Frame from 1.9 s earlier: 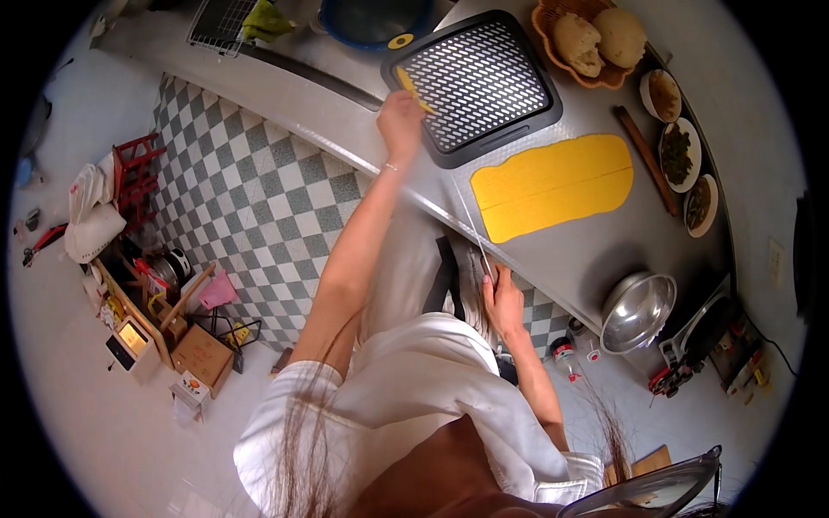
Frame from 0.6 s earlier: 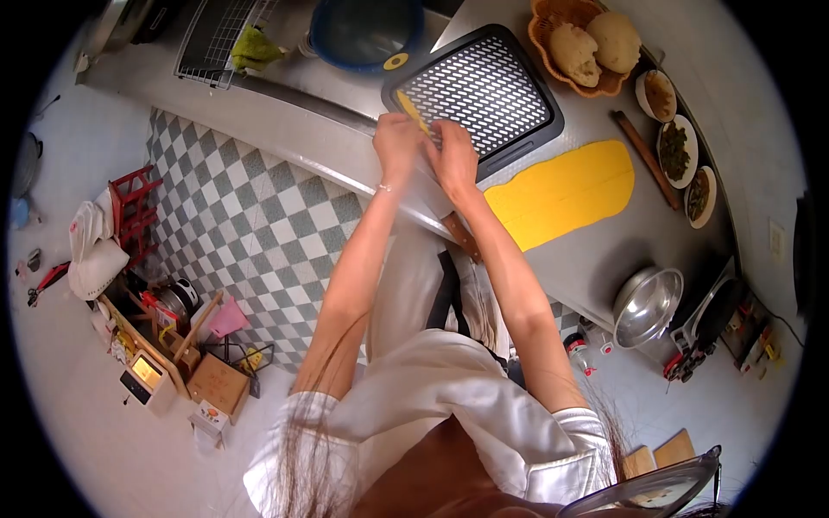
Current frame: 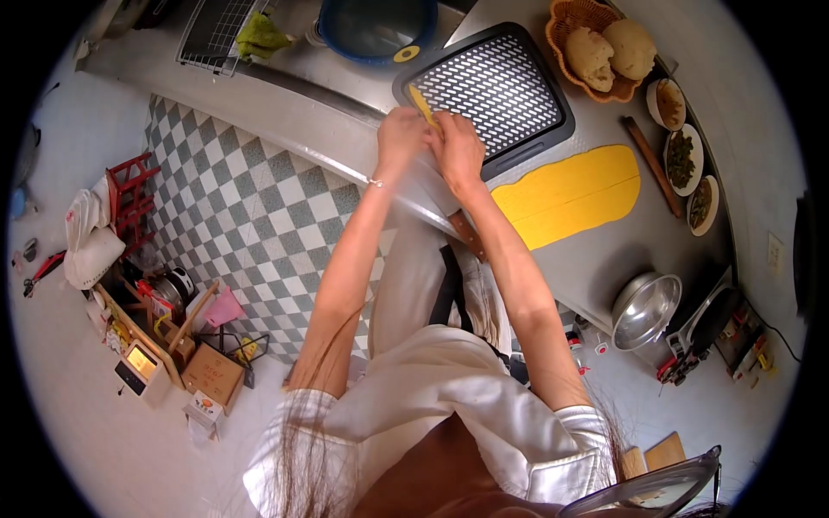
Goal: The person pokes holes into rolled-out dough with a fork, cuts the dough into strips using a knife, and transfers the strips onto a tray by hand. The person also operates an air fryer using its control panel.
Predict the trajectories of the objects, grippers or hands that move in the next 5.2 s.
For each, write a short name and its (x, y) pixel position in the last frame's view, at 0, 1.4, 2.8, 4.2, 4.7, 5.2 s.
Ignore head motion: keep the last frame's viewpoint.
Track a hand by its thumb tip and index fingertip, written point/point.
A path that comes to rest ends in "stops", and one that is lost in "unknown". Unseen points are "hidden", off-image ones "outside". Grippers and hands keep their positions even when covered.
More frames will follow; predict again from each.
wooden-handled kitchen knife: (452, 215) (448, 214) (507, 236) stops
left hand: (420, 118)/(417, 113) (422, 151)/(437, 133) (466, 227)/(475, 209) (466, 225)/(476, 210) stops
right hand: (433, 133)/(437, 117) (463, 231)/(471, 213) (519, 273)/(522, 264) (519, 271)/(524, 266) (519, 271)/(525, 267) (516, 269)/(526, 274)

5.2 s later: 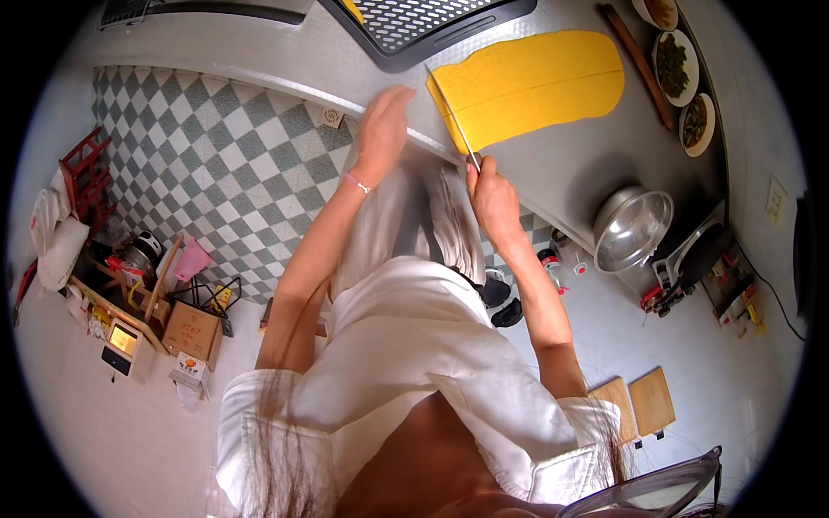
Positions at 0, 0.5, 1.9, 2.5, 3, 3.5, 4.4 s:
wooden-handled kitchen knife: (457, 124) (456, 125) (458, 130) (458, 134) (457, 139) (508, 211) (590, 154)
left hand: (396, 110)/(411, 91) (396, 111)/(411, 91) (398, 111)/(413, 91) (398, 110)/(413, 91) (399, 111)/(412, 91) (405, 101)/(414, 83) (432, 88)/(423, 78)
right hand: (469, 165)/(482, 172) (468, 166)/(482, 169) (470, 173)/(481, 170) (471, 176)/(482, 172) (469, 176)/(482, 172) (514, 230)/(524, 222) (578, 181)/(592, 186)

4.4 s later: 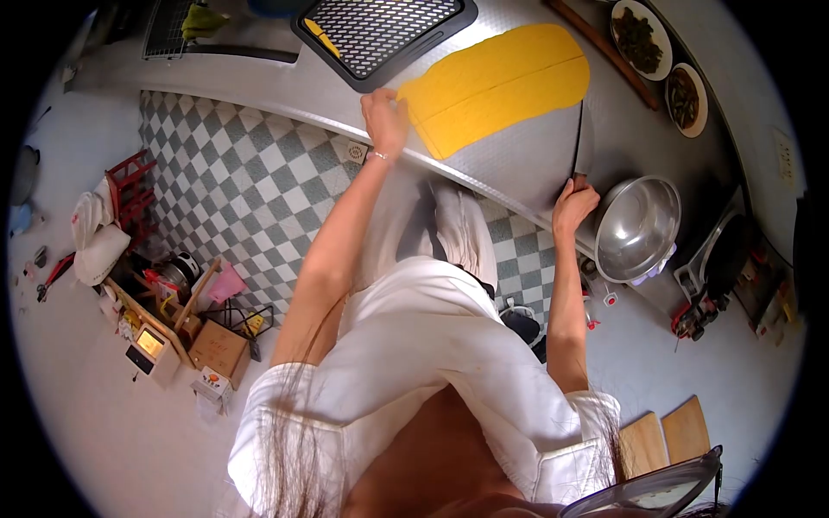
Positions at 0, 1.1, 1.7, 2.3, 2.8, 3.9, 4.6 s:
wooden-handled kitchen knife: (576, 152) (449, 130) (579, 156) (574, 162) stops
yellow dough strip: (405, 106) (401, 101) (402, 104) (367, 72) (322, 26) (311, 18) (310, 17)
left hand: (402, 103)/(393, 95) (396, 108)/(390, 93) (405, 126)/(409, 111) (367, 81)/(366, 63) (316, 22)/(319, 13) (308, 11)/(312, 8) (298, 29)/(306, 16)
right hand: (567, 180)/(583, 183) (462, 170)/(470, 166) (564, 177)/(575, 185) (389, 95)/(385, 81) (335, 39)/(338, 35) (323, 22)/(325, 20) (325, 21)/(326, 20)

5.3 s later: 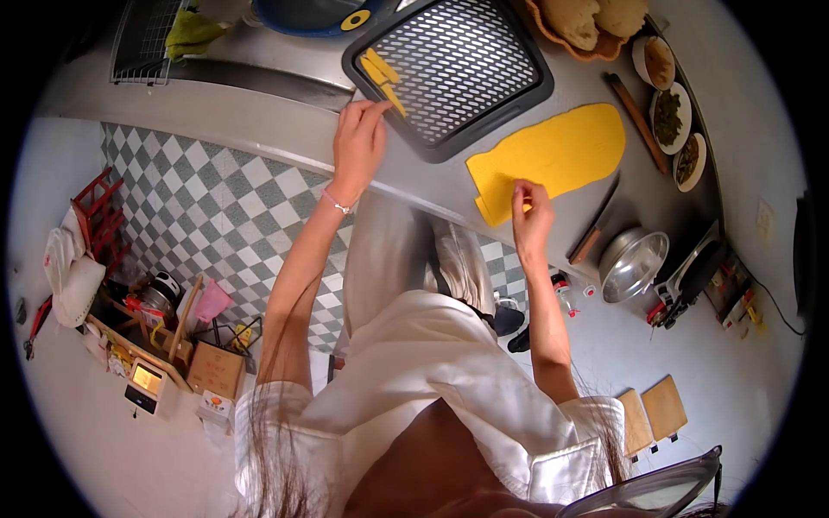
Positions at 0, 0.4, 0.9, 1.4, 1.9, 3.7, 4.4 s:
yellow dough strip: (484, 211) (484, 211) (484, 211) (485, 211) (483, 209) (407, 98) (409, 101)
left hand: (378, 118)/(389, 99) (382, 89)/(400, 67) (383, 86)/(400, 72) (416, 163)/(432, 146) (466, 220)/(472, 201) (396, 86)/(392, 79) (396, 86)/(392, 83)
right hand: (516, 187)/(516, 182) (512, 214)/(511, 209) (499, 196)/(499, 186) (492, 214)/(485, 201) (492, 226)/(486, 216) (423, 117)/(424, 111) (424, 121)/(426, 115)

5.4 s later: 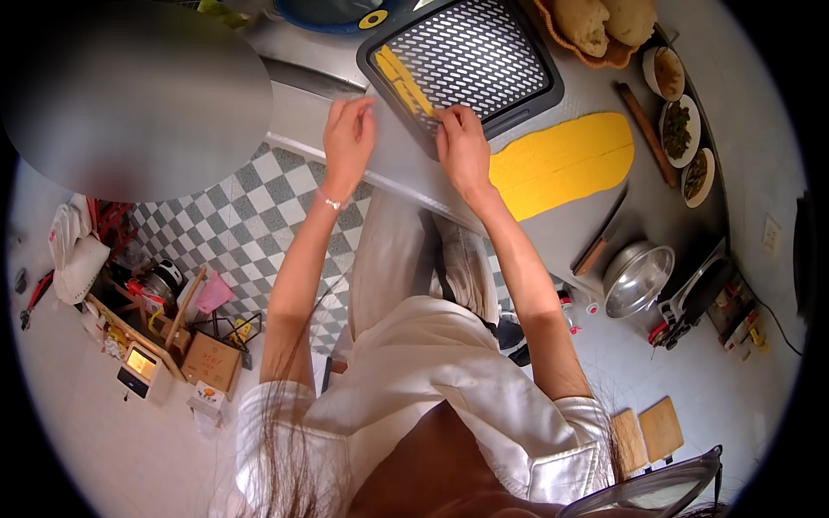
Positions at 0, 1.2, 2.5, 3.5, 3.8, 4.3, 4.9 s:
left hand: (369, 113)/(373, 101) (278, 347)/(274, 343) (189, 355)/(188, 353) (149, 328)/(152, 325) (152, 326)/(155, 323) (158, 317)/(160, 314) (177, 302)/(181, 300)
right hand: (444, 128)/(439, 114) (246, 350)/(246, 350) (137, 367)/(136, 365) (134, 379)/(132, 371) (135, 380)/(133, 371) (136, 379)/(134, 371) (173, 364)/(174, 359)

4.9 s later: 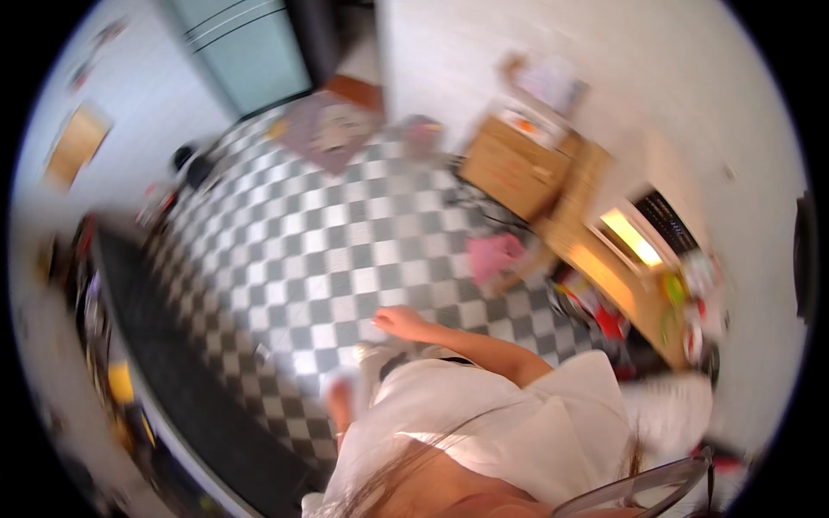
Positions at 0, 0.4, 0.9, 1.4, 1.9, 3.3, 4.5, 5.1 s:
wooden-handled kitchen knife: hidden (107, 345) (107, 345) (107, 345) (107, 350) (122, 382) stops
left hand: (339, 384)/(340, 380) (229, 389)/(230, 384) (170, 378)/(171, 375) (143, 391)/(144, 388) (139, 385)/(141, 383) (141, 395)/(142, 394) stops
right hand: (375, 319)/(382, 319) (236, 324)/(240, 323) (134, 330)/(136, 329) (108, 338)/(106, 337) (110, 341)/(106, 340) (117, 371)/(117, 368) stops

